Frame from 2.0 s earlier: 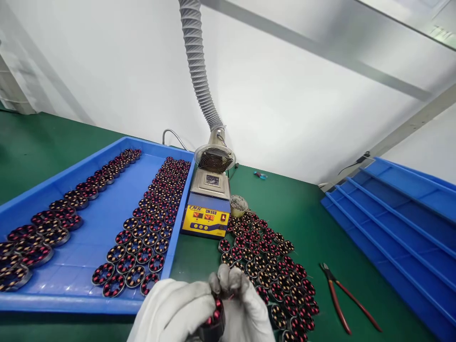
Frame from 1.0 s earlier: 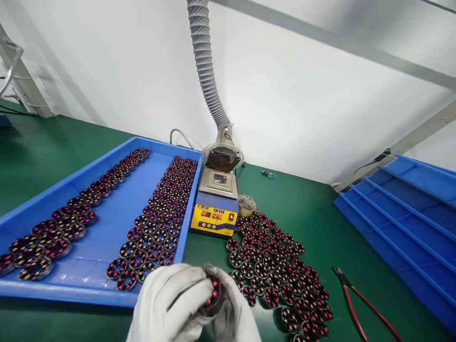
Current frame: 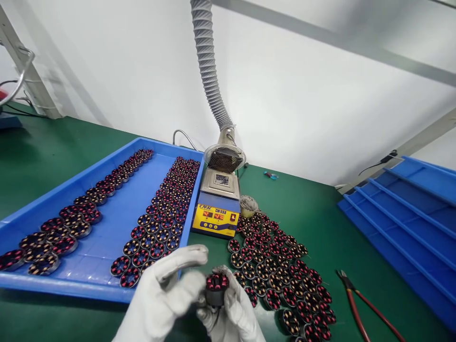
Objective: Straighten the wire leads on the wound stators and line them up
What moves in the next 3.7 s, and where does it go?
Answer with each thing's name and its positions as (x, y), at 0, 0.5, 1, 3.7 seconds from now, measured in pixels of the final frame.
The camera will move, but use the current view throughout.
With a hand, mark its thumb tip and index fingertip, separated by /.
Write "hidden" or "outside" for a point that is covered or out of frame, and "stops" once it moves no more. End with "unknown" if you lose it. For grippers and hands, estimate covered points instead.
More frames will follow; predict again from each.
wound stator with red coils: (216, 289) (218, 288) (218, 295) (216, 302)
left hand: (206, 275)/(209, 265) (205, 287)/(204, 262) (195, 269)/(200, 271) (222, 266)/(224, 274)
right hand: (223, 291)/(212, 270) (232, 287)/(213, 271) (231, 287)/(207, 277) (209, 300)/(218, 301)

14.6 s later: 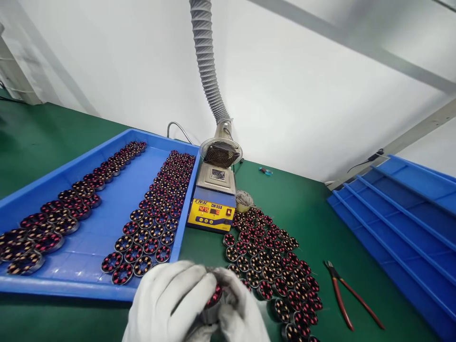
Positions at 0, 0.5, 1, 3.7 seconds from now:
wound stator with red coils: (212, 301) (211, 290) (214, 298) (213, 303)
left hand: (200, 303)/(207, 280) (199, 278)/(204, 268) (204, 268)/(212, 276) (207, 273)/(213, 280)
right hand: (225, 295)/(221, 269) (217, 296)/(204, 267) (224, 296)/(207, 272) (212, 300)/(220, 295)

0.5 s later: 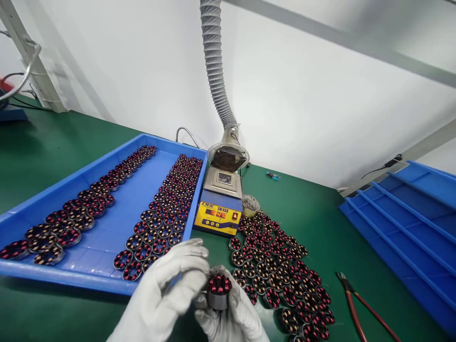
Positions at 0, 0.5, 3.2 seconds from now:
wound stator with red coils: (218, 291) (221, 298) (220, 304)
left hand: (206, 277)/(211, 269) (212, 268)/(219, 276) (214, 273)/(220, 280)
right hand: (224, 297)/(211, 269) (231, 297)/(214, 274) (218, 301)/(227, 297)

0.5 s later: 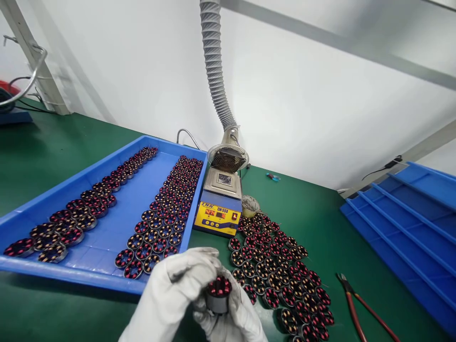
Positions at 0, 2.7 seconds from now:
right hand: (228, 293)/(212, 271) (216, 299)/(225, 293)

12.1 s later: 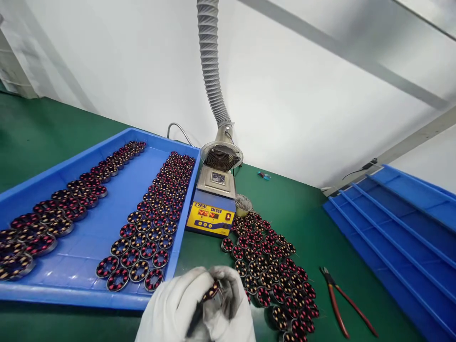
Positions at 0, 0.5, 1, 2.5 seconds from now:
wound stator with gold coils: (211, 297) (215, 321) (210, 310) (202, 304)
left hand: (201, 309)/(207, 278) (204, 324)/(211, 299) (191, 309)/(203, 289) (192, 285)/(200, 294)
right hand: (208, 297)/(214, 272) (266, 289)/(249, 294) (255, 280)/(260, 286) (212, 305)/(202, 274)

